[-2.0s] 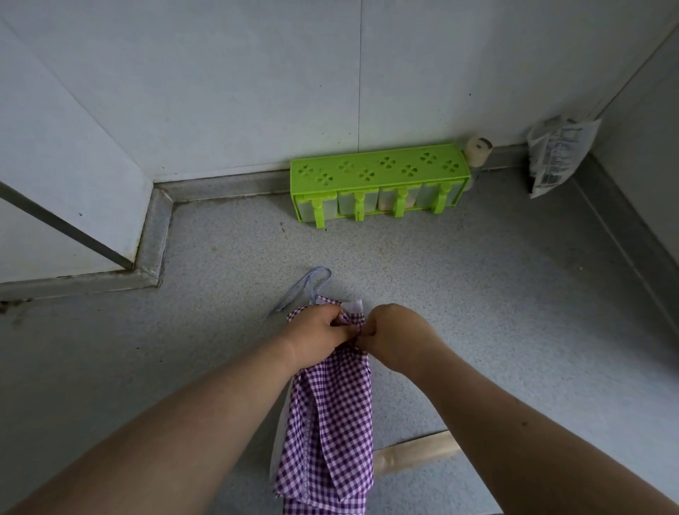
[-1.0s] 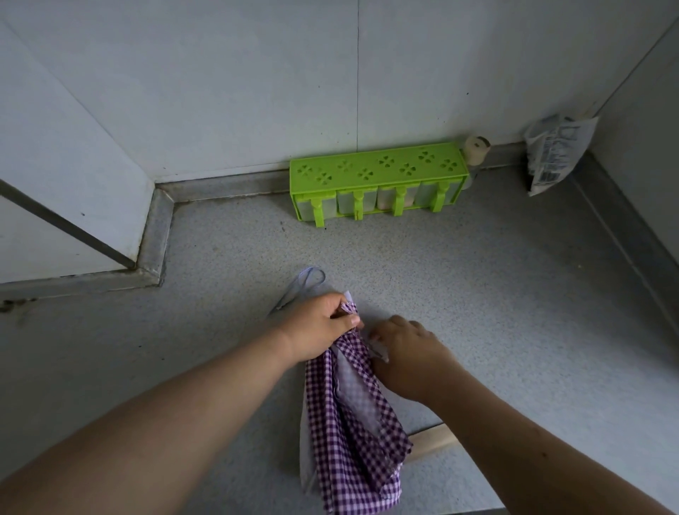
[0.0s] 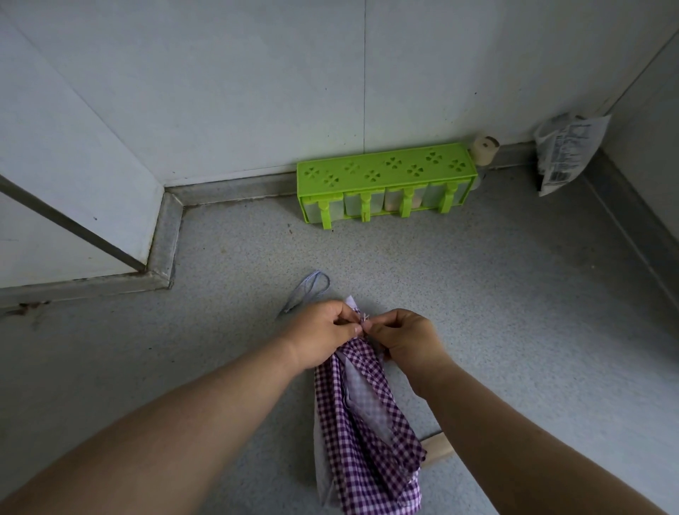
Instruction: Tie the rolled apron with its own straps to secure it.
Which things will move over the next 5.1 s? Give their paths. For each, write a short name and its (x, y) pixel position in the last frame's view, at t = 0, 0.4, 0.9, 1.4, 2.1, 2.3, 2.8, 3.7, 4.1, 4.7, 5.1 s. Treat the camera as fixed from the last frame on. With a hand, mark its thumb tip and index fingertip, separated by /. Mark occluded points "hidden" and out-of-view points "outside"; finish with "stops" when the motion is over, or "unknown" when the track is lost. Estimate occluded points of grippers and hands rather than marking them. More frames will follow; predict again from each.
purple checkered apron: (360, 417) (361, 417) (366, 416) (370, 417) (377, 418) (380, 418) (376, 416) (358, 413) (328, 412) (307, 420) (276, 436)
left hand: (361, 327)/(361, 326) (368, 325)/(362, 323) (359, 328)/(363, 320) (364, 320)/(374, 318) (363, 325)/(364, 328) (356, 327)/(356, 330) (343, 324)/(343, 329) (282, 282)/(297, 302) (283, 286)/(271, 288) (256, 272)/(261, 279) (190, 240)/(209, 273)
right hand: (365, 324)/(367, 327) (367, 320)/(361, 329) (368, 335)/(364, 334) (378, 333)/(380, 333) (373, 332)/(376, 335) (371, 338)/(375, 338) (373, 342)/(377, 340) (295, 314)/(301, 309) (294, 275)/(292, 289) (287, 268)/(286, 285) (297, 262)/(276, 263)

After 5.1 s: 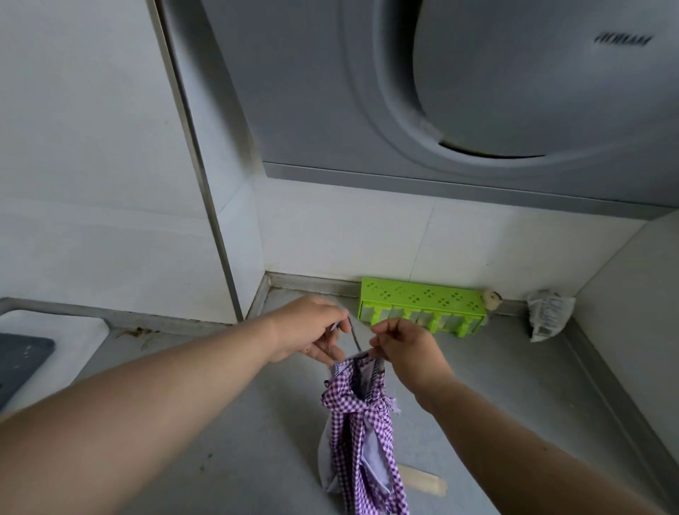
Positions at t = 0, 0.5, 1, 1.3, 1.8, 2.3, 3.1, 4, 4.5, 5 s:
purple checkered apron: (361, 441) (329, 434) (327, 438) (333, 440) (336, 444) (332, 445) (327, 425) (332, 427) (332, 430) (332, 443)
left hand: (341, 312)/(347, 331) (351, 305)/(352, 320) (358, 307)/(363, 322) (357, 309)/(351, 331) (352, 341)/(348, 345) (346, 345)/(338, 348) (339, 342)/(341, 345) (327, 313)/(343, 316) (335, 333)/(352, 334) (326, 346)/(341, 344)
right hand: (386, 338)/(375, 336) (365, 338)/(349, 334) (341, 339)/(331, 335) (354, 335)/(346, 343) (357, 336)/(360, 340) (360, 359)/(350, 353) (383, 323)/(369, 341) (389, 317)/(377, 340) (378, 322)/(360, 326) (344, 318)/(351, 321)

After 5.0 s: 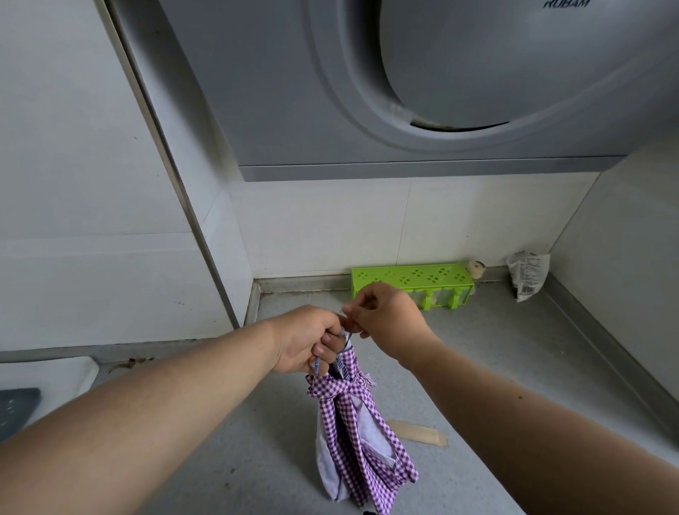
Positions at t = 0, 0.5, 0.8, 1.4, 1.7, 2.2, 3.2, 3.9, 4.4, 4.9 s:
purple checkered apron: (358, 427) (356, 431) (354, 430) (348, 426) (347, 426) (347, 430) (339, 435) (343, 428) (322, 387) (334, 355)
left hand: (334, 336)/(348, 332) (329, 314)/(324, 332) (319, 330)/(320, 333) (315, 327)/(313, 335) (311, 329)/(304, 338) (307, 325)/(303, 340) (256, 307)/(258, 319) (292, 354)/(299, 344) (329, 311)/(316, 315) (357, 333)/(345, 298)
right hand: (347, 305)/(355, 307) (326, 330)/(328, 330) (321, 327)/(326, 331) (320, 322)/(320, 316) (321, 327)/(316, 324) (318, 330)/(314, 330) (313, 358)/(314, 359) (310, 349)/(311, 336) (313, 310)/(321, 297) (328, 269)/(328, 257)

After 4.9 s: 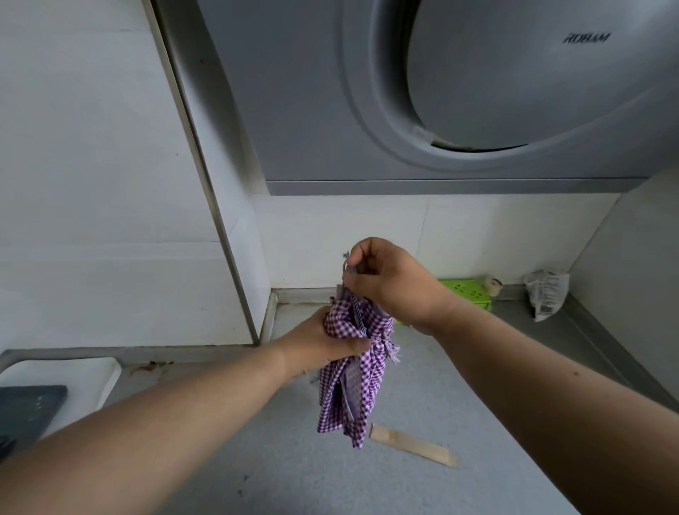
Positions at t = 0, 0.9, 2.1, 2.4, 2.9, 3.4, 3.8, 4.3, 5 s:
purple checkered apron: (353, 364) (375, 351) (389, 305) (389, 301) (394, 306) (383, 290) (367, 312) (374, 322) (382, 318)
left hand: (375, 345)/(364, 310) (367, 288)/(369, 291) (389, 311)/(371, 313) (355, 290)/(369, 307) (386, 299)/(380, 303) (371, 265)/(367, 270) (367, 283)/(369, 275) (382, 271)/(378, 273) (379, 241)/(361, 254)
right hand: (350, 280)/(351, 269) (381, 275)/(379, 288) (411, 236)/(403, 257) (423, 236)/(413, 247) (422, 230)/(408, 246) (365, 323)/(369, 295) (378, 286)/(375, 280) (380, 307)/(380, 288) (396, 304)/(395, 290)

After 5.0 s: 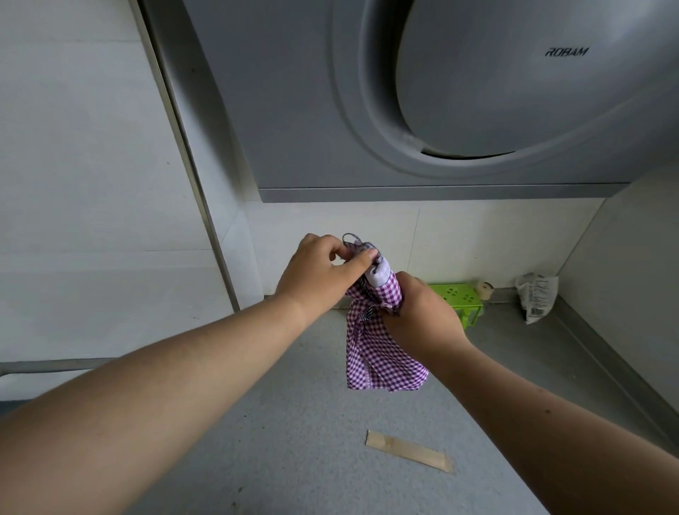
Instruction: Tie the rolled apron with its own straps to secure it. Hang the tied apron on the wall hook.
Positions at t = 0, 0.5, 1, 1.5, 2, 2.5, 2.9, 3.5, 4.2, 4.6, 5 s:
purple checkered apron: (376, 324) (366, 334) (320, 345) (356, 372) (381, 361) (422, 364) (436, 356) (174, 233) outside outside outside
left hand: (371, 248)/(354, 261) (343, 241)/(354, 250) (348, 293)/(363, 296) (361, 274)/(360, 286) (373, 287)/(372, 285) (434, 244)/(429, 256) (412, 156)/(402, 175) outside outside outside outside
right hand: (389, 310)/(389, 295) (379, 320)/(382, 300) (361, 299)/(365, 261) (364, 288)/(367, 298) (392, 270)/(385, 281) (430, 263)/(420, 238) (414, 146)/(409, 170) outside outside outside outside

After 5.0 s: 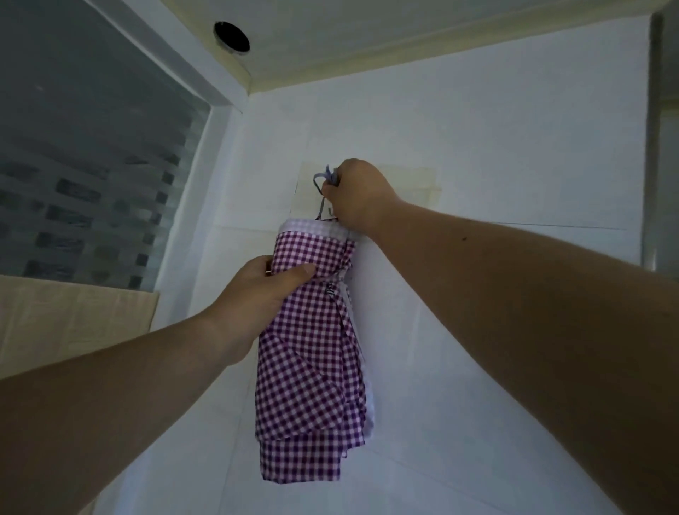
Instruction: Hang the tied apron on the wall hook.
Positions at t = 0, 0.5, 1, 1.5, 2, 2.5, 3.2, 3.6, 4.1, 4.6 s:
purple checkered apron: (311, 345) (299, 347) (299, 357) (288, 360) (284, 361) (282, 353) (273, 375) (266, 369) (287, 369) (302, 364)
left hand: (317, 260)/(312, 263) (302, 265)/(304, 272) (289, 293)/(297, 319) (285, 375)/(297, 375) (275, 358)/(279, 369) (272, 318)/(282, 318) (276, 327)/(283, 332) (267, 323)/(276, 327) (284, 390)/(289, 391) (292, 437)/(296, 429)
right hand: (330, 180)/(342, 193) (336, 197)/(341, 193) (340, 248)/(346, 264) (289, 342)/(298, 347) (284, 358)/(292, 355) (287, 353)/(293, 364) (302, 234)/(318, 249) (310, 246)/(321, 231) (284, 302)/(322, 277) (333, 390)/(339, 377)

